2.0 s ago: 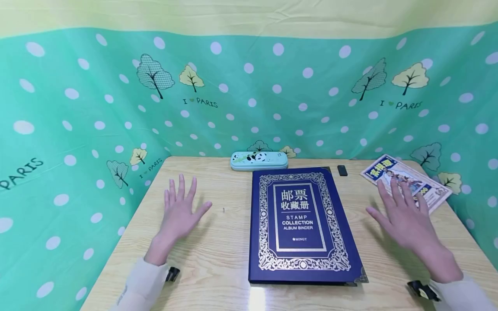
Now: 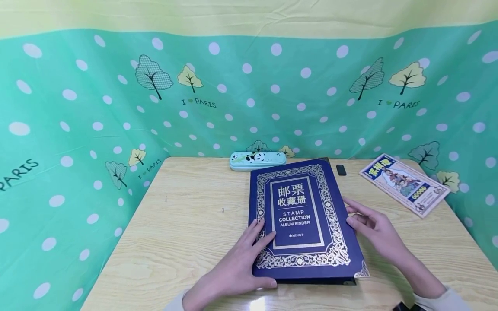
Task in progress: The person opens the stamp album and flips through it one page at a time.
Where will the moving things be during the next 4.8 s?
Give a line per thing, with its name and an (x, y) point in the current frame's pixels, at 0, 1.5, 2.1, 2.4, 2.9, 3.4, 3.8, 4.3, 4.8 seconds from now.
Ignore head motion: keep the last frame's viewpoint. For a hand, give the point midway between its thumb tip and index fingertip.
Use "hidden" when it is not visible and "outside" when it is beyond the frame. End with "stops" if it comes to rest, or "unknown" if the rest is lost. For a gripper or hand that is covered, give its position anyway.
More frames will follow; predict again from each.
blue stamp album binder: (299, 219) (278, 212) (272, 226) (269, 228) (254, 225) (253, 224) (257, 224) stops
left hand: (274, 259) (306, 198) (279, 192) (249, 186) (201, 181) (178, 184) (165, 197) (166, 214) (184, 220)
right hand: (346, 209) (334, 188) (336, 183) (333, 185) (317, 217) (327, 227) (334, 226) stops

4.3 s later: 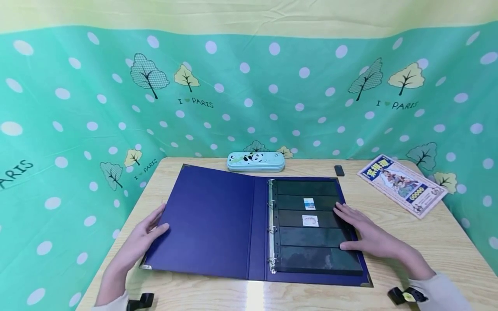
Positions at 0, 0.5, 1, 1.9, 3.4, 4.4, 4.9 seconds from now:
left hand: (162, 215) (181, 222) (210, 221) stops
right hand: (334, 228) (334, 229) (334, 229) (334, 198) (329, 196) (338, 194) (344, 213)

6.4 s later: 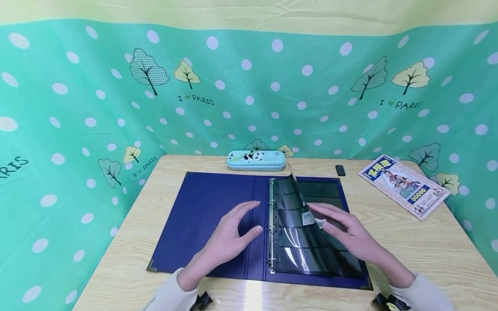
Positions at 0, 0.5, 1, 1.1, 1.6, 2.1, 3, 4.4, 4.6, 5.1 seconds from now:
black album page with blue and white stamps: (302, 225) (289, 223) (280, 221) (278, 220) (264, 216) (251, 212) (243, 210) (231, 217) stops
left hand: (259, 216) (265, 202) (261, 205) (258, 204) (239, 198) (224, 194) (218, 189) (195, 199) (196, 202) (198, 204)
right hand: (315, 215) (305, 208) (310, 206) (312, 205) (324, 199) (329, 199) (329, 224) stops

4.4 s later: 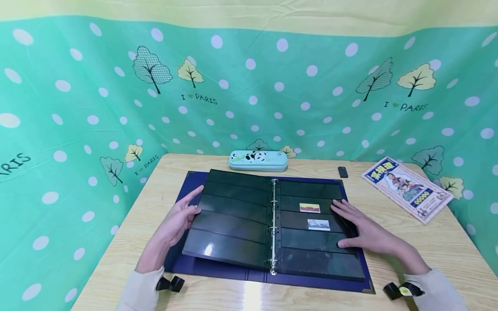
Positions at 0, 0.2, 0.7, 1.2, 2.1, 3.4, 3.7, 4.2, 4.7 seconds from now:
left hand: (197, 199) (198, 202) (199, 204) (205, 203) (210, 217) stops

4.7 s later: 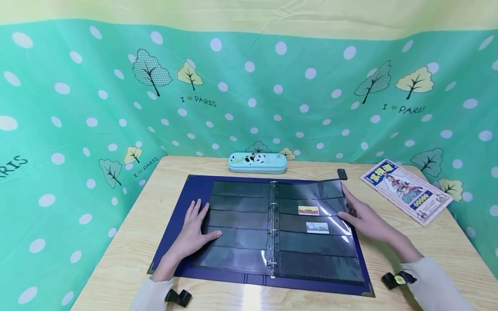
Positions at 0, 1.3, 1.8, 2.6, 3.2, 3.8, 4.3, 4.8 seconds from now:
black album page with yellow and grey stamps: (314, 227) (314, 225) (312, 224) (297, 227) (284, 226) (268, 221) (252, 216) (248, 215)
left hand: (210, 219) (210, 219) (217, 212) (259, 213) (263, 216) (244, 207) (226, 200) (220, 199)
right hand: (339, 198) (345, 219) (333, 223) (315, 224) (305, 224) (316, 217) (322, 211) (327, 208)

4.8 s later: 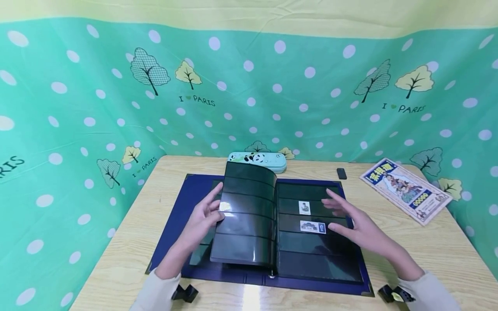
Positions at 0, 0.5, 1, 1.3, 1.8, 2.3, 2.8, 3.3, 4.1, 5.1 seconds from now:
black album page with yellow and grey stamps: (247, 215) (246, 212) (244, 212) (243, 212) (237, 215) (231, 217) (231, 220) (234, 224) stops
left hand: (219, 199) (219, 196) (216, 194) (214, 196) (203, 196) (197, 199) (197, 204) (201, 208) (209, 218) (210, 218)
right hand: (327, 207) (327, 224) stops

